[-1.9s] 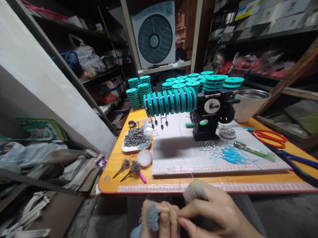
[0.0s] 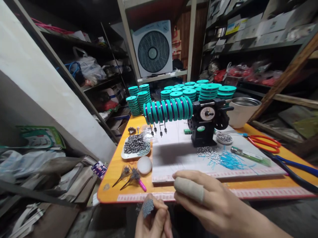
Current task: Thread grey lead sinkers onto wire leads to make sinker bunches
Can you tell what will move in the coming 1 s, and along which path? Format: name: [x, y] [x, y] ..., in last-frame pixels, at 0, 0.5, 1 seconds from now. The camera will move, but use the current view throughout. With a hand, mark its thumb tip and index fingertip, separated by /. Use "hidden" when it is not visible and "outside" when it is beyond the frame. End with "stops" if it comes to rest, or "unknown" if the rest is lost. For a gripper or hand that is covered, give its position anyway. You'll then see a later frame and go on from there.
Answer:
right hand: [181, 209]/[170, 211] [172, 123]/[168, 129] [157, 223]/[154, 234]

